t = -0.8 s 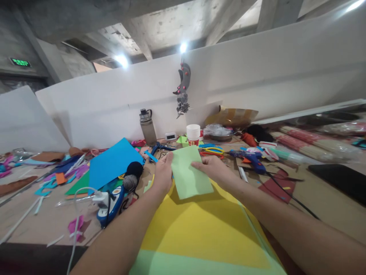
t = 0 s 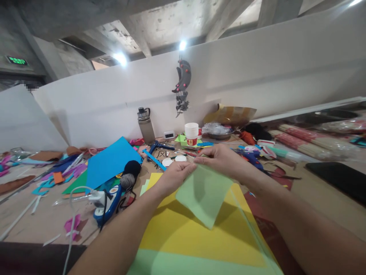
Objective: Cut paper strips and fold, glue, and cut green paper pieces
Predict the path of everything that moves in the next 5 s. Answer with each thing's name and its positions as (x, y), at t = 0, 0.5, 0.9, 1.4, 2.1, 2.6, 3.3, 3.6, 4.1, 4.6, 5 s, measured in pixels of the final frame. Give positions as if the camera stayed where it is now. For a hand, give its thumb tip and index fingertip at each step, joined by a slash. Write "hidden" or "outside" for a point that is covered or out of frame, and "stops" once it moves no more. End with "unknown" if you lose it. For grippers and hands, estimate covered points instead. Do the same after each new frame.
small light green paper sheet: (204, 192) (215, 183) (221, 172) (193, 176) (189, 156) (181, 160) (188, 154) (190, 154) (190, 155) (193, 151) (190, 151)
left hand: (199, 165)/(199, 178) (199, 175)/(199, 183) (186, 171)/(187, 182) (187, 166)/(188, 173) (187, 160)/(188, 158) (174, 153)/(175, 152) (185, 162)/(187, 155) (181, 156)/(186, 154) (187, 161)/(187, 160) (187, 161)/(180, 159) (184, 160)/(177, 165)
right hand: (193, 161)/(199, 169) (205, 150)/(210, 158) (210, 146)/(215, 153) (207, 150)/(212, 157) (193, 155)/(192, 157) (198, 152)/(197, 149) (191, 158)/(191, 158) (193, 156)/(195, 158) (193, 154)/(196, 154) (196, 150)/(198, 151) (190, 158)/(192, 155)

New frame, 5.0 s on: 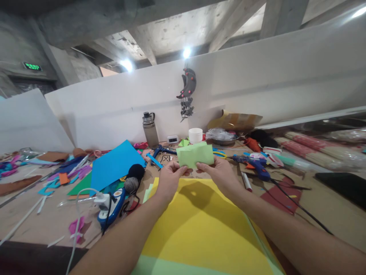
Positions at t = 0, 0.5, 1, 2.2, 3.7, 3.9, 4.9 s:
left hand: (189, 165)/(182, 170) (190, 165)/(182, 170) (189, 166)/(179, 170) (190, 165)/(182, 161) (189, 166)/(182, 168) (192, 168)/(186, 170) (188, 163)/(184, 163)
right hand: (195, 163)/(197, 160) (198, 159)/(200, 159) (199, 159)/(202, 160) (201, 156)/(210, 147) (204, 157)/(213, 158) (198, 163)/(200, 157) (199, 162)/(199, 157)

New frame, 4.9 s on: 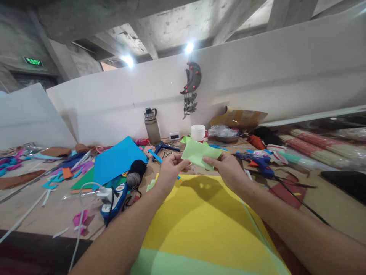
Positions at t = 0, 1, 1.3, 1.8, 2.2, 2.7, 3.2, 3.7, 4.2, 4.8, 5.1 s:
small light green paper sheet: (200, 154) (193, 164) (193, 166) (186, 153) (196, 154) (195, 154) (187, 151) (198, 154) (192, 154) (200, 183) (203, 186)
left hand: (190, 159)/(186, 159) (190, 164)/(188, 158) (188, 166)/(185, 155) (182, 156)/(173, 153) (198, 166)/(194, 166) (196, 165)/(192, 168) (189, 161)/(186, 166) (199, 167)/(196, 170) (192, 166)/(189, 168) (190, 176)/(190, 171) (189, 179)/(191, 171)
right hand: (202, 158)/(202, 153) (203, 153)/(196, 157) (199, 159)/(197, 163) (194, 161)/(194, 157) (194, 166)/(198, 168) (198, 161)/(202, 166) (216, 143)/(215, 149) (196, 166)/(199, 169) (207, 153)/(210, 157) (200, 171)/(200, 171) (198, 169)/(200, 174)

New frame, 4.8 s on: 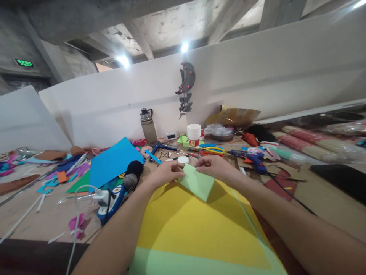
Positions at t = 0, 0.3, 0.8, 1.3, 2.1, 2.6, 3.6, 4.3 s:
blue hot glue gun: (255, 160) (255, 160) (255, 160) (255, 160) (245, 152) (232, 154) (201, 159) (201, 144)
left hand: (186, 175)/(186, 170) (185, 178)/(187, 171) (186, 175)/(188, 171) (183, 176)/(186, 176) (182, 180)/(187, 183) (184, 180)/(186, 173) (178, 180)/(182, 179) (178, 178)/(182, 177)
right hand: (196, 169)/(196, 169) (194, 168)/(196, 173) (195, 169)/(196, 174) (201, 171)/(198, 169) (242, 160)/(251, 158) unknown

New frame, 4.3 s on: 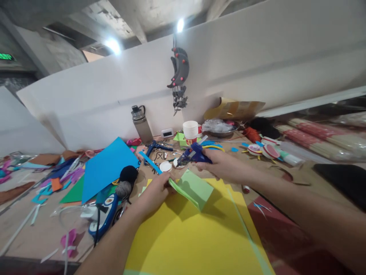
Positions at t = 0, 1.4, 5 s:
small light green paper sheet: (193, 189) (195, 196) (195, 198)
blue hot glue gun: (196, 154) (196, 169) hidden
left hand: (172, 188)/(177, 187) (166, 193)/(175, 190) (167, 193)/(176, 192)
right hand: (196, 163)/(199, 164) (200, 178)/(202, 178) unknown

